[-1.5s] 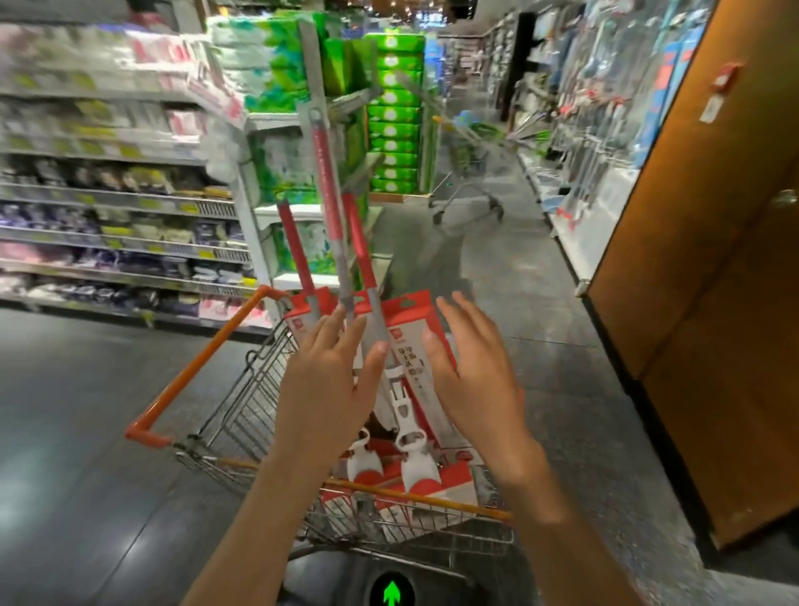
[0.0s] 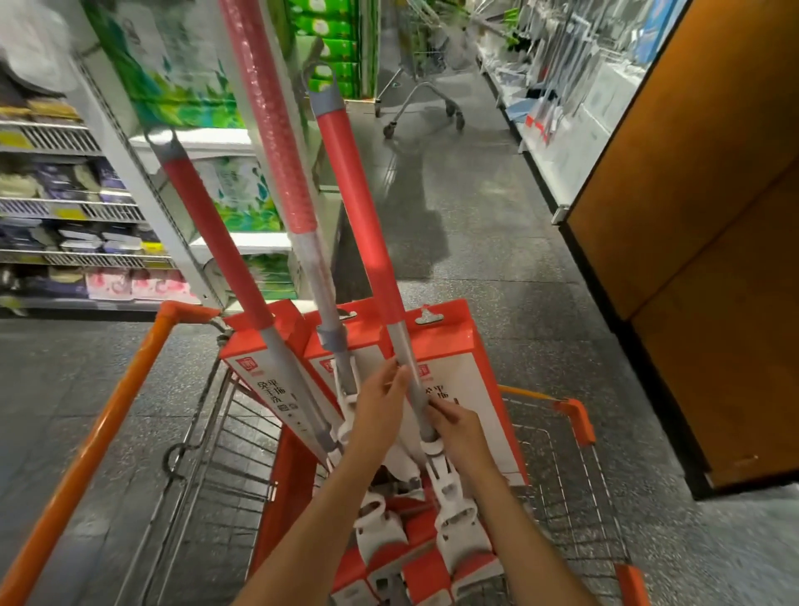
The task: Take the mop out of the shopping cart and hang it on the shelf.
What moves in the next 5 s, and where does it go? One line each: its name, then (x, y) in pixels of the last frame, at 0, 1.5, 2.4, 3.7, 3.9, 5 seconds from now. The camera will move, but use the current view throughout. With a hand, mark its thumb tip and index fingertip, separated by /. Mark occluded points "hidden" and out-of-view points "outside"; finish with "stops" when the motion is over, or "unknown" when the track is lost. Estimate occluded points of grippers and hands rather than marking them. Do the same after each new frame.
sponge mop with red and grey handle: (418, 406) outside hidden hidden hidden hidden
right hand: (426, 407)/(419, 397) outside unknown

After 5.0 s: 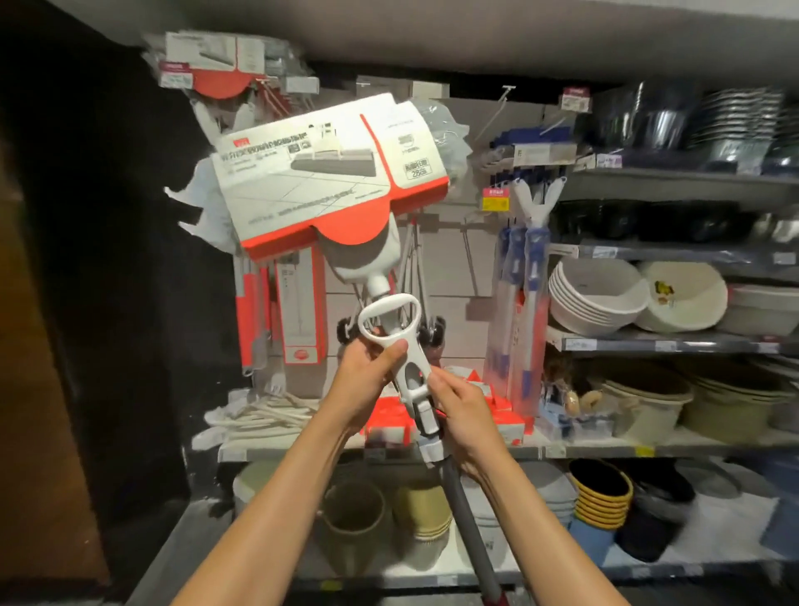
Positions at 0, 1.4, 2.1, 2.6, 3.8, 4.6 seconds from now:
sponge mop with red and grey handle: (424, 425) (434, 251) (396, 226) (396, 203) (395, 180) (389, 187)
left hand: (403, 344)/(406, 332) (423, 241)/(418, 226) (390, 198)/(386, 183) (395, 172)/(390, 154) (390, 146)/(386, 131) (388, 159)/(388, 147)
right hand: (425, 373)/(408, 367) (435, 225)/(426, 222) (400, 201)/(390, 199) (405, 175)/(405, 163) (400, 150)/(397, 140) (395, 163)/(395, 155)

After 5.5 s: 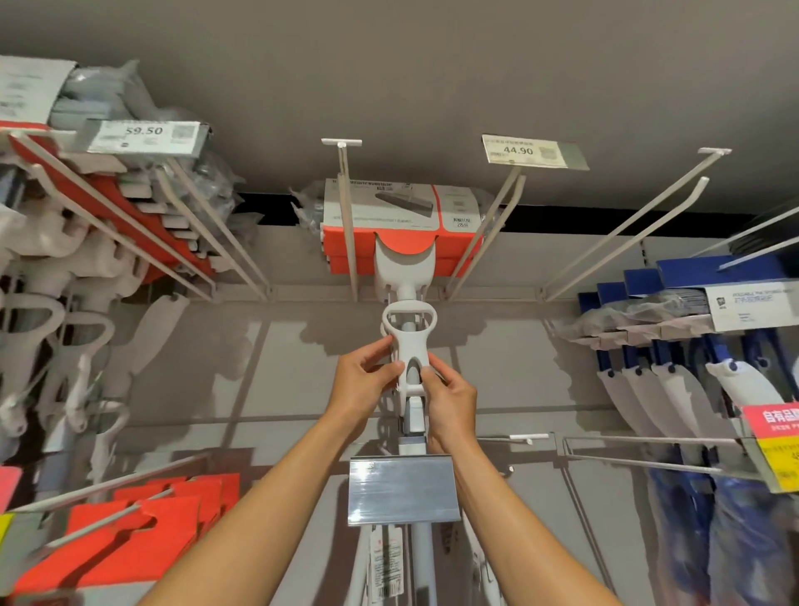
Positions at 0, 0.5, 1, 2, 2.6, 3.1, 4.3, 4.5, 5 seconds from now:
sponge mop with red and grey handle: (413, 419) (414, 425) (408, 442) hidden hidden hidden hidden hidden hidden
left hand: (400, 367)/(390, 340) (396, 366)/(393, 343) (379, 358)/(390, 339) unknown
right hand: (417, 374)/(417, 353) (425, 375)/(419, 357) (433, 350)/(422, 323) unknown

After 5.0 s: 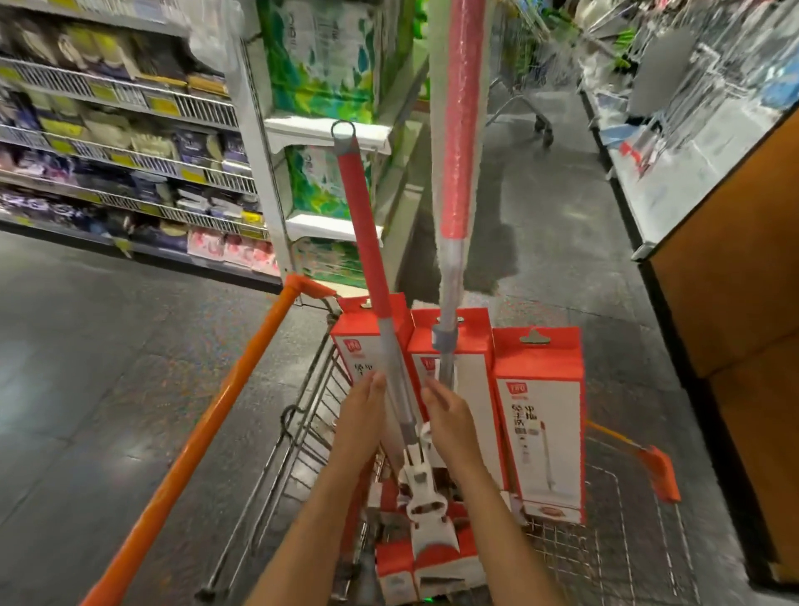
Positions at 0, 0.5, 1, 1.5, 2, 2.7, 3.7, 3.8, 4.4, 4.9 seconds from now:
sponge mop with red and grey handle: (401, 400) (402, 404) (416, 437) (459, 491) (575, 498) outside outside hidden hidden hidden
left hand: (380, 373)/(394, 383) (393, 378)/(394, 395) (409, 407)/(417, 421) (462, 461)/(475, 478) (626, 462)/(645, 517) (765, 589)/outside outside outside unknown
right hand: (423, 389)/(424, 377) (415, 388)/(402, 389) (433, 430)/(411, 428) (463, 501)/(450, 479) (553, 503)/(551, 510) outside unknown

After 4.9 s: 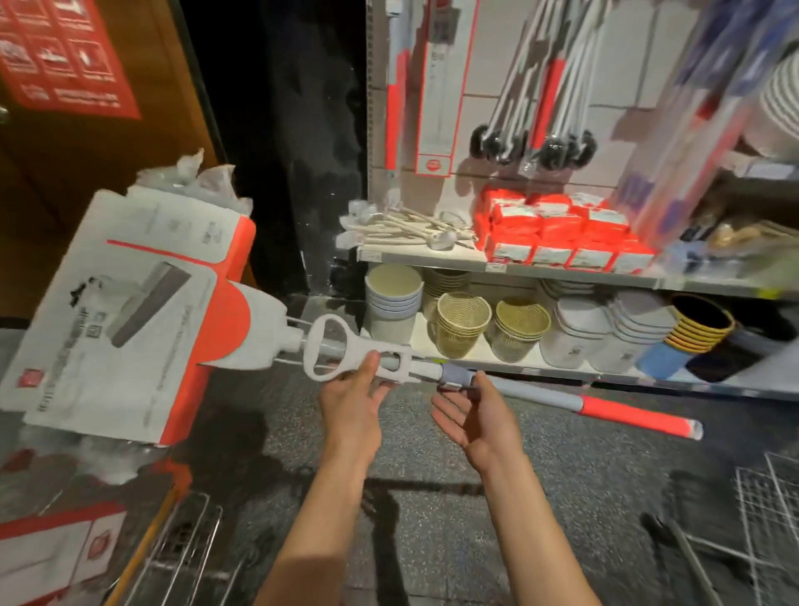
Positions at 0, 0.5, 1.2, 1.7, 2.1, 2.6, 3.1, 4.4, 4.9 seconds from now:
sponge mop with red and grey handle: (443, 375) (530, 357) (581, 316) (604, 221) (620, 179) (661, 135) (689, 92) outside outside
left hand: (376, 359)/(368, 346) (520, 325)/(502, 309) (598, 251)/(576, 238) (629, 139)/(617, 124) (656, 91)/(650, 78) (716, 45)/(715, 26) outside outside outside
right hand: (472, 371)/(447, 385) (568, 321)/(556, 314) (613, 280)/(603, 278) (627, 177)/(623, 167) (650, 123)/(650, 105) (701, 81)/(702, 64) (733, 31)/(754, 2) outside outside

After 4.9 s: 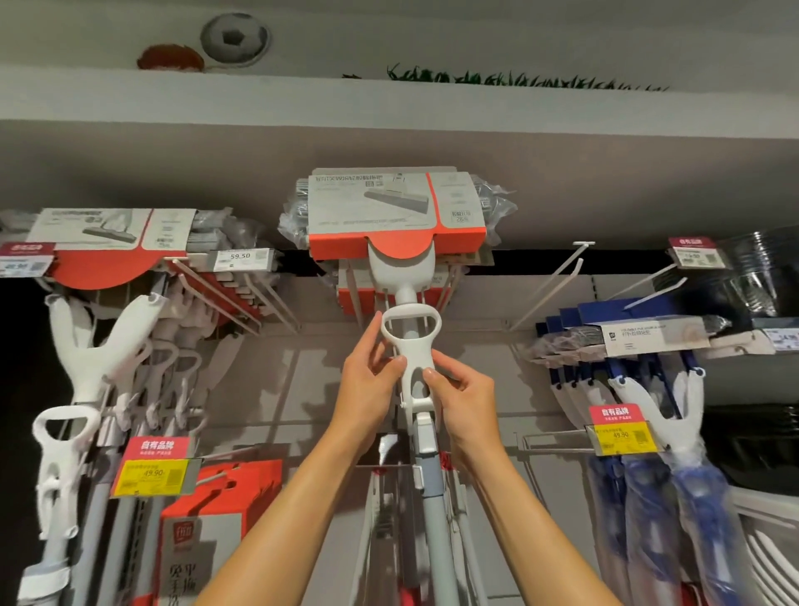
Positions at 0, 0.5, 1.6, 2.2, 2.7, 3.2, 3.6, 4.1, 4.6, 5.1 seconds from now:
sponge mop with red and grey handle: (427, 447) (410, 410) (411, 415) (409, 421) (404, 423) (400, 452) (400, 452) (400, 452) hidden hidden
left hand: (395, 364)/(380, 314) (396, 336)/(384, 292) (392, 365)/(387, 331) (389, 372)/(381, 335) (375, 371)/(373, 345) (326, 500)/(315, 452) outside unknown
right hand: (425, 373)/(427, 351) (419, 348)/(422, 327) (409, 371)/(410, 356) (407, 379)/(410, 365) (411, 375)/(407, 358) (359, 493)/(370, 453) outside/(347, 605) outside unknown

